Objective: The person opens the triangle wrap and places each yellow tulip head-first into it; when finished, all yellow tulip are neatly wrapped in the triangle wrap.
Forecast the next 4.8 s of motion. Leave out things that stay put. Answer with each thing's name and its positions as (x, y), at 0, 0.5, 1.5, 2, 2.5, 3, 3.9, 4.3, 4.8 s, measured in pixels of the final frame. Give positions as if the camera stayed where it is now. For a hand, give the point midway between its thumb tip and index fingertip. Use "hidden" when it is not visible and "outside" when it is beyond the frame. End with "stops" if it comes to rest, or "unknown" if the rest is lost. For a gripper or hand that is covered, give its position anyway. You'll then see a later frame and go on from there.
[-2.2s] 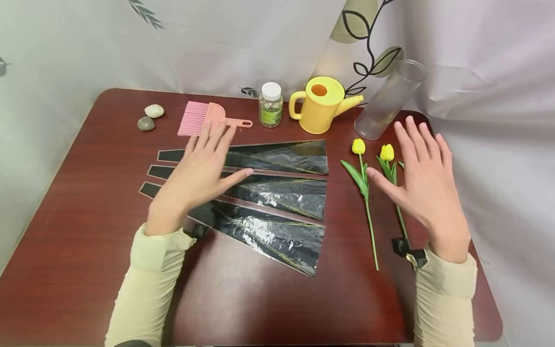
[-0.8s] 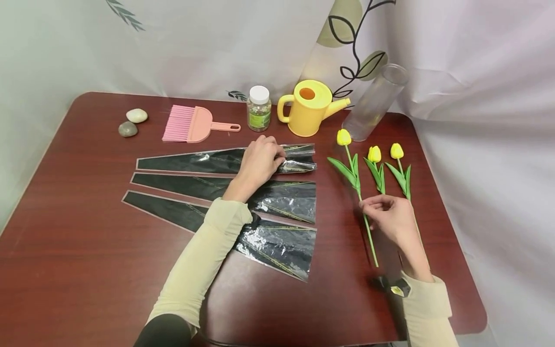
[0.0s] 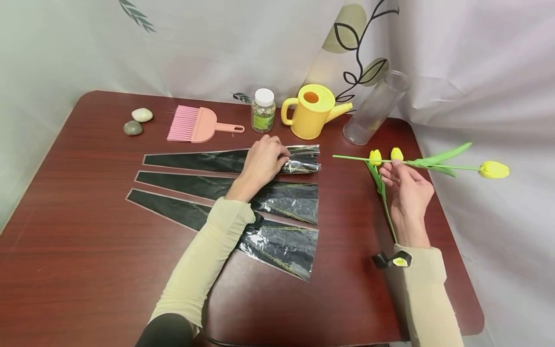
yellow tulip: (414, 164) (344, 156) (310, 166) (302, 161) (284, 163) (281, 168) (269, 166) (256, 163) (256, 160)
black triangular flower wrap: (237, 160) (235, 160) (225, 160) (232, 162) (236, 162) stops
right hand: (392, 160) (332, 155) (349, 161) (337, 164) (315, 165) (333, 163) (327, 169) (314, 164) (381, 175)

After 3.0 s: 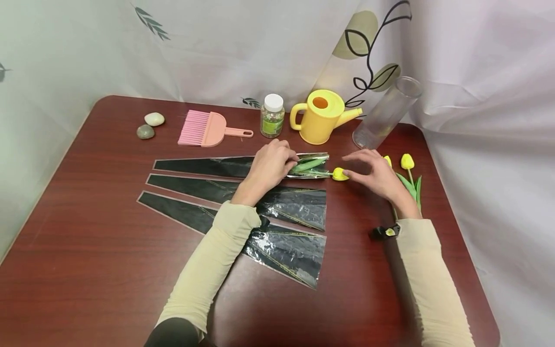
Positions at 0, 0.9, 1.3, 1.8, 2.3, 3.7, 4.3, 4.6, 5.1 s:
yellow tulip: (290, 173) (278, 171) (265, 168) stops
yellow tulip: (394, 205) (394, 205) (394, 205) (394, 205) (394, 205) (397, 209) (396, 204) (399, 197) (423, 189)
left hand: (294, 162) (293, 162) (293, 160) (299, 165) (297, 208) stops
right hand: (342, 168) (335, 174) (323, 169) (391, 182) (404, 219) (401, 213) (400, 207) (400, 201) (422, 191)

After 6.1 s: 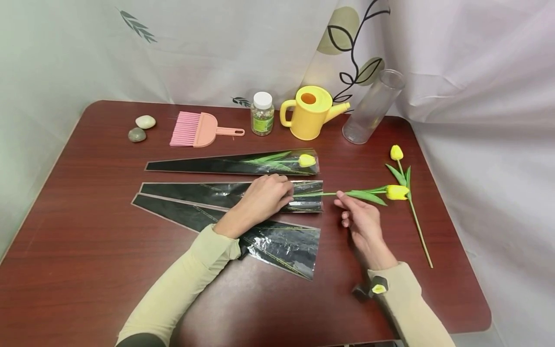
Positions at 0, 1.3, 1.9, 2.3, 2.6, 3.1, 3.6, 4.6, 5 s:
yellow tulip: (343, 194) (318, 198) (315, 198) (290, 200) (286, 200) (286, 199) (268, 198) (259, 195) (259, 195)
left hand: (287, 199) (286, 200) (287, 200) (290, 199) (289, 199) (289, 199) (291, 198) (298, 246) (299, 239)
right hand: (337, 195) (355, 197) (351, 198) (326, 201) (328, 201) (347, 205) (329, 202) (412, 207) (410, 206)

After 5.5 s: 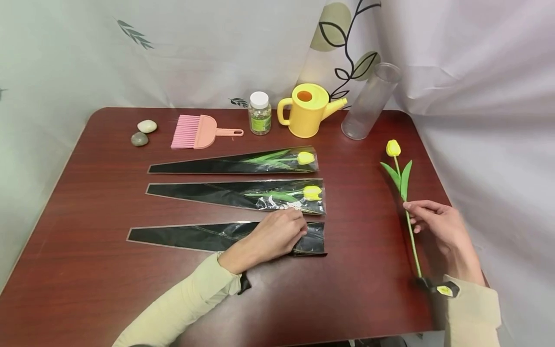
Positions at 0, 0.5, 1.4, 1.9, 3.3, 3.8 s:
yellow tulip: (406, 204) (414, 218) (354, 231) (361, 230) (321, 224) (322, 224)
right hand: (406, 208) (403, 221) (349, 234) (356, 232) (323, 235) (365, 228)

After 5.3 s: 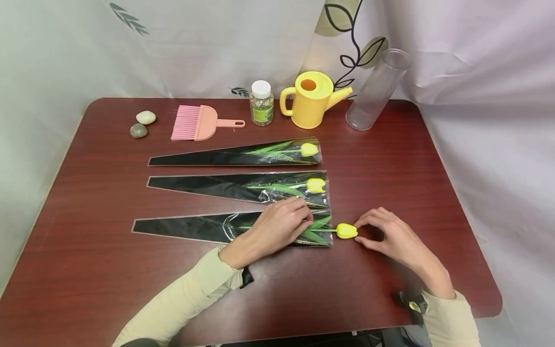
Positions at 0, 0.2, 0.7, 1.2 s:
yellow tulip: (290, 228) (291, 228) (278, 224) (280, 224)
right hand: (355, 238) (356, 238) (342, 235) (345, 234)

